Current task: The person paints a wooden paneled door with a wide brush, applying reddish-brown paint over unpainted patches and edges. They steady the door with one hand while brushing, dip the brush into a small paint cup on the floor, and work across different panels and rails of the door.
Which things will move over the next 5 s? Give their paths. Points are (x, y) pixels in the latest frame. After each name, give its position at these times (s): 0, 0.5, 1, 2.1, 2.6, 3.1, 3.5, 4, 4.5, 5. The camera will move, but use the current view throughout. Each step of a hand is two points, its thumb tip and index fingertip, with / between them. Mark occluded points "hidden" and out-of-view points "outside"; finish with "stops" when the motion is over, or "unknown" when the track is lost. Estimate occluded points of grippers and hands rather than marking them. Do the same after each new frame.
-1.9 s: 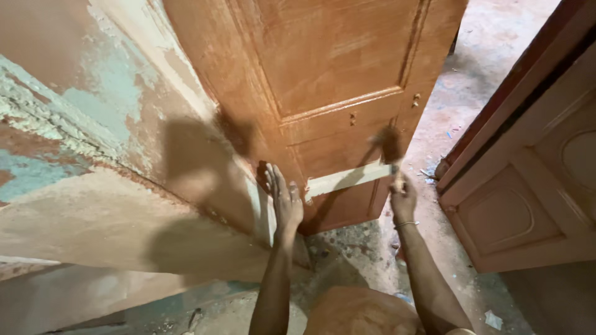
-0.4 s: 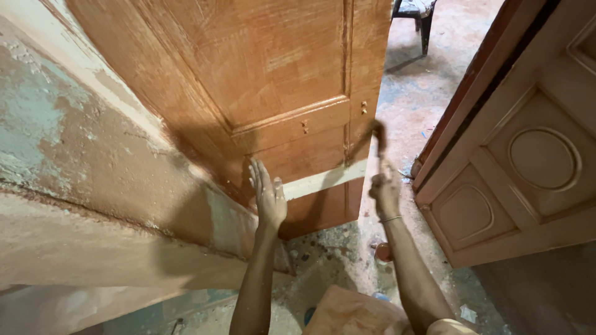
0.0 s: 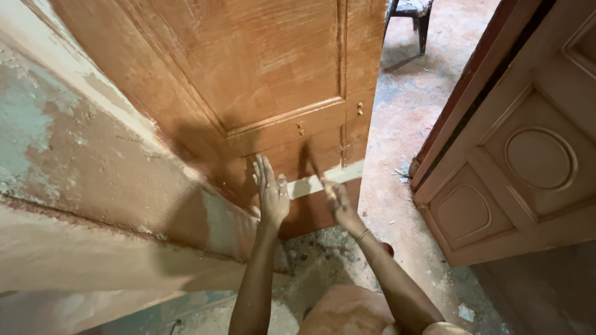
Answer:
wide paintbrush with wooden handle: (319, 172) (346, 174) (357, 151) (354, 188) (368, 144) (387, 159) (335, 180) (352, 157) (346, 174) (338, 192)
left hand: (283, 174)/(262, 152) (296, 170)/(276, 148) (308, 166)/(289, 143) (323, 160)/(307, 138) (338, 157)/(322, 134) (324, 161)/(308, 140) (308, 166)/(290, 146) (314, 164)/(298, 144) (306, 169)/(290, 149) (293, 171)/(277, 152)
right hand: (326, 190)/(324, 177) (345, 182)/(352, 176) (360, 177)/(365, 159) (352, 184)/(358, 183) (371, 171)/(376, 156) (384, 172)/(388, 164) (338, 192)/(339, 176) (353, 178)/(360, 164) (348, 183)/(354, 173) (337, 186)/(345, 182)

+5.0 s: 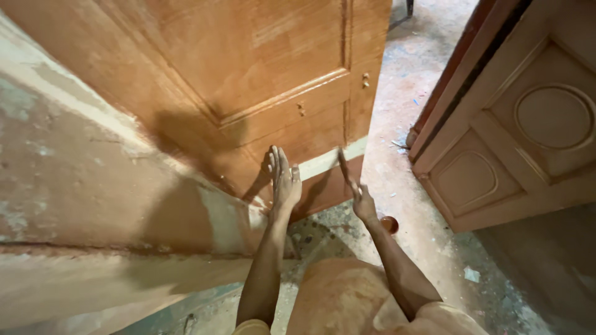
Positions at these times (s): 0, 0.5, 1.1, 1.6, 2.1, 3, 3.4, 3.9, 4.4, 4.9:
wide paintbrush with wooden handle: (347, 174) (305, 183) (367, 172) (287, 194) (294, 191) (276, 200) (265, 136) (237, 167) (232, 186) (224, 80)
left hand: (297, 157)/(277, 138) (266, 179)/(242, 161) (258, 183)/(234, 166) (261, 184)/(237, 168) (263, 184)/(242, 167) (244, 176)/(220, 161) (236, 178)/(211, 164) (236, 184)/(210, 171) (227, 199)/(200, 186) (228, 190)/(203, 176)
right hand: (346, 168)/(353, 163) (312, 184)/(303, 188) (359, 174)/(355, 180) (290, 204)/(294, 201) (287, 204)/(288, 207) (285, 212)/(283, 193) (279, 180)/(276, 158) (256, 186)/(246, 166) (241, 205)/(235, 188) (258, 144)/(256, 118)

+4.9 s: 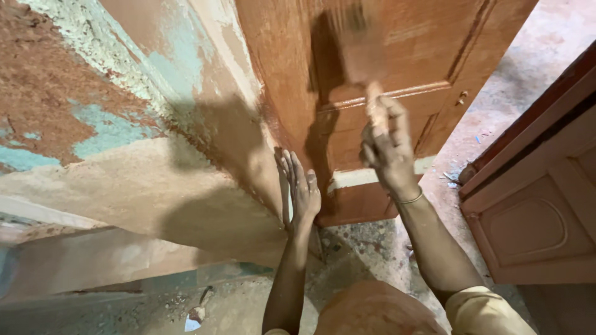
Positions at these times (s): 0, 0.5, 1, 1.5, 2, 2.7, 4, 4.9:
wide paintbrush with wooden handle: (365, 65) (433, 75) (344, 143) (345, 137) (320, 79) (307, 82) (382, 189) (439, 168)
left hand: (311, 169)/(291, 152) (323, 155)/(302, 135) (328, 158)/(307, 138) (324, 165)/(304, 145) (300, 166)/(280, 144) (299, 167)/(281, 146) (344, 155)/(325, 135) (408, 136)/(386, 111)
right hand: (376, 127)/(381, 104) (438, 116)/(436, 97) (372, 160)/(367, 149) (353, 164)/(358, 143) (338, 126)/(341, 102) (329, 140)/(330, 114) (377, 187)/(376, 178) (447, 179)/(441, 169)

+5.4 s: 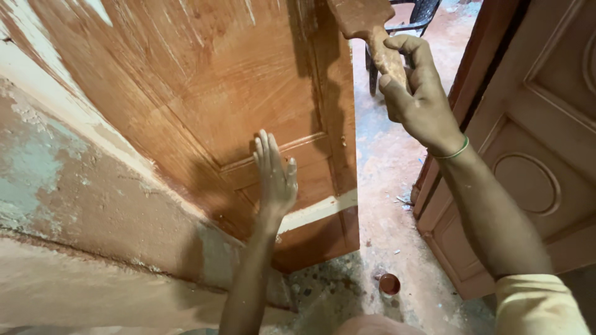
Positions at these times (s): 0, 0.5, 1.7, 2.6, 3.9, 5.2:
wide paintbrush with wooden handle: (371, 23) (366, 159) (254, 81) (242, 134) (377, 291) (390, 278)
left hand: (293, 158)/(269, 134) (292, 156)/(262, 125) (228, 162)/(191, 132) (227, 177)/(188, 151) (320, 291)/(304, 262) (385, 285)/(375, 268)
right hand: (383, 78)/(389, 49) (385, 175)/(382, 167) (294, 126)/(283, 96) (276, 172)/(258, 144) (379, 323)/(388, 307) (388, 278)/(388, 278)

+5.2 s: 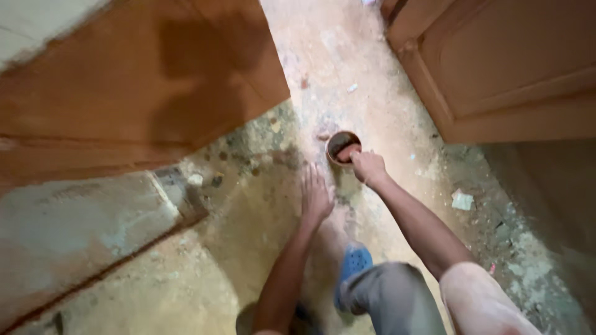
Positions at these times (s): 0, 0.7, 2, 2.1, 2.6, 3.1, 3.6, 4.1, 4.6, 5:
wide paintbrush with wooden handle: (351, 154) (351, 162) outside outside outside outside outside outside (247, 39) outside
left hand: (345, 173)/(320, 143) (323, 175)/(305, 145) outside outside unknown
right hand: (348, 153)/(346, 153) (362, 180)/(360, 166) (52, 260)/(13, 151) outside outside (384, 86)/(351, 31) outside outside (292, 122)/(277, 65) (27, 183)/(35, 118)

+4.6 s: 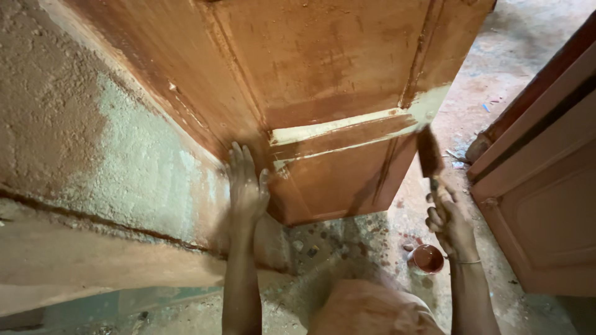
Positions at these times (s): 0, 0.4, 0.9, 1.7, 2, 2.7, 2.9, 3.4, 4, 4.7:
wide paintbrush with wooden handle: (432, 166) (361, 163) (332, 157) (311, 182) (327, 176) (311, 191) (327, 191) (435, 160) (351, 175) (398, 168)
left hand: (266, 167)/(244, 145) (266, 170)/(242, 147) (257, 169)/(230, 144) (263, 161)/(240, 136) (267, 166)/(246, 142) (272, 169)/(258, 149) (269, 170)/(253, 151) (272, 171)/(254, 151) (277, 177)/(257, 153) (276, 183)/(257, 158)
right hand: (443, 198)/(439, 177) (359, 185)/(360, 169) (353, 181)/(342, 166) (327, 220)/(322, 189) (353, 196)/(342, 180) (327, 213)/(320, 200) (347, 205)/(335, 193) (419, 189)/(434, 173) (361, 203)/(361, 181) (396, 202)/(402, 183)

